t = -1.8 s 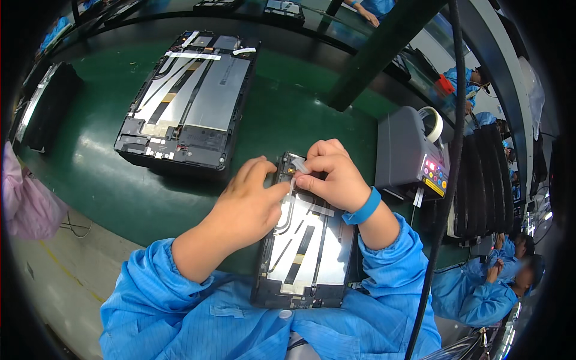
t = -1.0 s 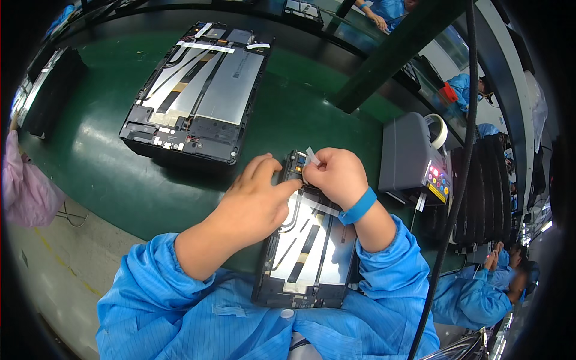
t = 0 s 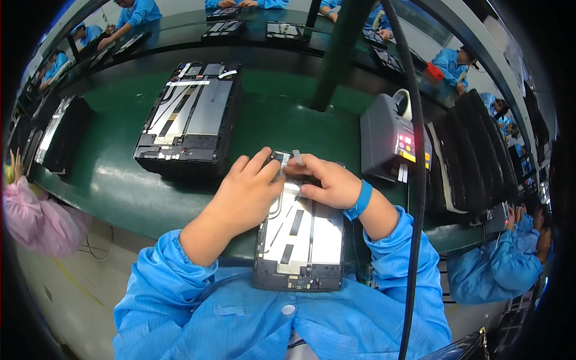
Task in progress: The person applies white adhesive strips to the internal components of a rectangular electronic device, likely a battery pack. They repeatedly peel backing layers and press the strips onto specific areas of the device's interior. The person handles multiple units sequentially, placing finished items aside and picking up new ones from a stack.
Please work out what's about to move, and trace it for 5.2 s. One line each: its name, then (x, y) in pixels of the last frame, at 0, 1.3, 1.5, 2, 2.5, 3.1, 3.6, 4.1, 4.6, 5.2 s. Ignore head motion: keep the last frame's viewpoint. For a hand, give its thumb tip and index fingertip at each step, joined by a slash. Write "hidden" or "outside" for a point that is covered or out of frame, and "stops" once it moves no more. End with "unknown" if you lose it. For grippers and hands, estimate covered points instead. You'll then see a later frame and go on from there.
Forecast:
open tablet assembly with silver interior: (301, 229) (302, 227) (301, 229) (293, 232) (292, 233) (291, 234) (291, 233) (289, 227) (195, 117) (195, 96)
short white adhesive strip: (284, 164) hidden hidden hidden hidden hidden hidden (268, 173) (185, 45) hidden
short white adhesive strip: (298, 157) (353, 164) (338, 151) (329, 159) (319, 188) (319, 189) (321, 187) (321, 188) (251, 54) (242, 63)
left hand: (269, 192)/(280, 178) (328, 192)/(331, 184) (323, 192)/(328, 180) (306, 189)/(315, 185) (306, 188)/(313, 184) (315, 191)/(314, 185) (313, 190)/(315, 183) (261, 301)/(250, 229) (160, 197)/(152, 102) (239, 224)/(281, 152)
right hand: (303, 186)/(291, 169) (350, 184)/(352, 174) (332, 178)/(339, 159) (329, 172)/(330, 164) (324, 188)/(331, 187) (323, 189)/(331, 187) (324, 186)/(339, 187) (322, 270)/(336, 233) (234, 150)/(259, 118) (424, 201)/(441, 170)

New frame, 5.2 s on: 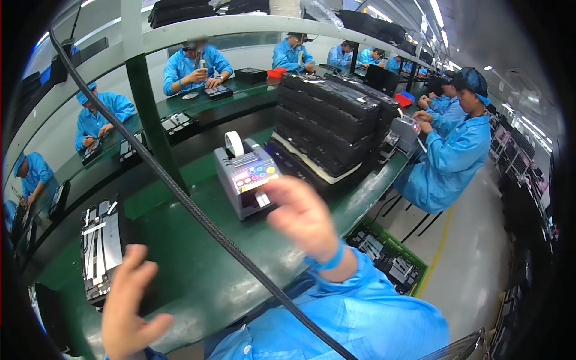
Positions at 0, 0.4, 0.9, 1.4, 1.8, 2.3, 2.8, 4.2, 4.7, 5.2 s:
stack of black tablet assemblies: (326, 108) (326, 108) (332, 110) (334, 100) (329, 92) (220, 174) (212, 258) (206, 254) stops
long white adhesive strip: hidden hidden hidden hidden hidden hidden hidden (217, 272) (180, 242) (184, 237)
left hand: (165, 312)/(148, 262) (329, 209)/(319, 166) (327, 123)/(298, 135) (335, 119)/(299, 120) (334, 117)/(298, 118) (204, 243)/(186, 209) (203, 295)/(197, 276) (210, 281)/(203, 277) (176, 257)/(166, 246) (177, 258)/(168, 245)
right hand: (272, 214)/(272, 179) (383, 133)/(376, 136) (381, 121)/(367, 124) (384, 120)/(370, 115) (391, 116)/(379, 109) (313, 204)/(297, 182) (268, 293)/(264, 264) (221, 265)/(211, 249) (178, 236)/(169, 227) (173, 234)/(162, 229)

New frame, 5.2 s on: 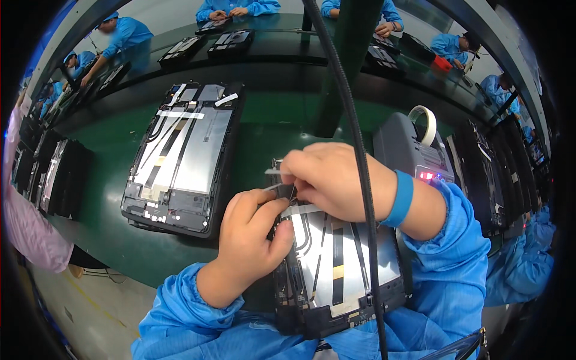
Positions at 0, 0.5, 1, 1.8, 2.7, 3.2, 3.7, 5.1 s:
short white adhesive strip: (273, 187) (285, 168) (285, 167) (295, 185) (302, 186) (301, 178) (301, 179) (293, 173)
short white adhesive strip: (275, 172) (284, 145) (285, 143) (287, 139) (293, 160) (306, 143) (296, 153) (377, 214)
left hand: (286, 222)/(285, 201) (284, 220)/(278, 198) (286, 222)/(283, 198) (291, 222)/(288, 194) (291, 221)/(288, 193) (292, 219)/(289, 193) (293, 220)/(289, 192) (282, 201)/(286, 183)
right hand: (301, 191)/(293, 178) (302, 182)/(300, 164) (298, 178)/(297, 160) (297, 184)/(294, 160) (298, 177)/(308, 173) (302, 175)/(308, 163) (301, 172)/(305, 168) (371, 242)/(369, 215)

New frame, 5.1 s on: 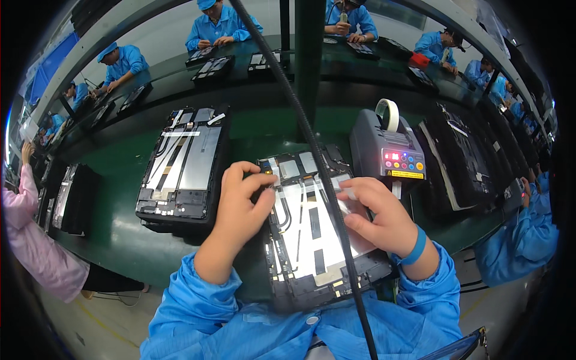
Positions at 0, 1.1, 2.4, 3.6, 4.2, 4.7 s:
stack of black tablet assemblies: (315, 223) (318, 225) (316, 228) (319, 227) (321, 228) (311, 244)
long white adhesive strip: (295, 183) hidden (288, 193) (293, 188) (303, 191) (299, 205)
short white adhesive strip: (347, 193) hidden (363, 207) (284, 168) (369, 215) (364, 238)
left hand: (268, 195)/(270, 180) (269, 185)/(267, 184) (269, 176)/(267, 169) (269, 199)/(278, 186) (277, 199)/(270, 170) (275, 211)/(270, 180)
right hand: (347, 219)/(341, 195) (295, 231)/(289, 194) (362, 227)/(360, 213) (297, 186)/(283, 174) (374, 241)/(351, 218) (365, 270)/(340, 239)

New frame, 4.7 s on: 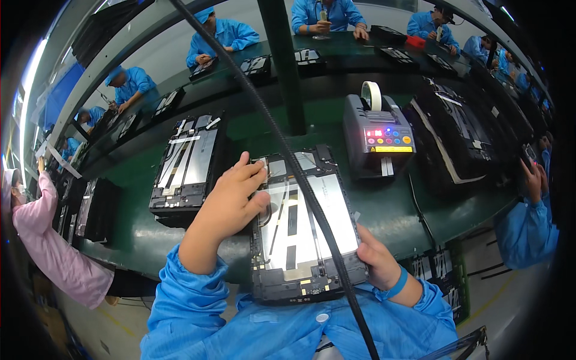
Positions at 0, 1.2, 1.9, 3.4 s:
stack of black tablet assemblies: (301, 225) (296, 234) stops
short white adhesive strip: (356, 218) hidden (354, 162) (541, 179)
left hand: (266, 196)/(263, 171) (297, 221)/(296, 186) (327, 202)/(337, 181) (306, 199)/(315, 179)
right hand: (355, 248)/(336, 221) (340, 253)/(341, 237) (362, 174)/(360, 174) (402, 358)/(473, 197)

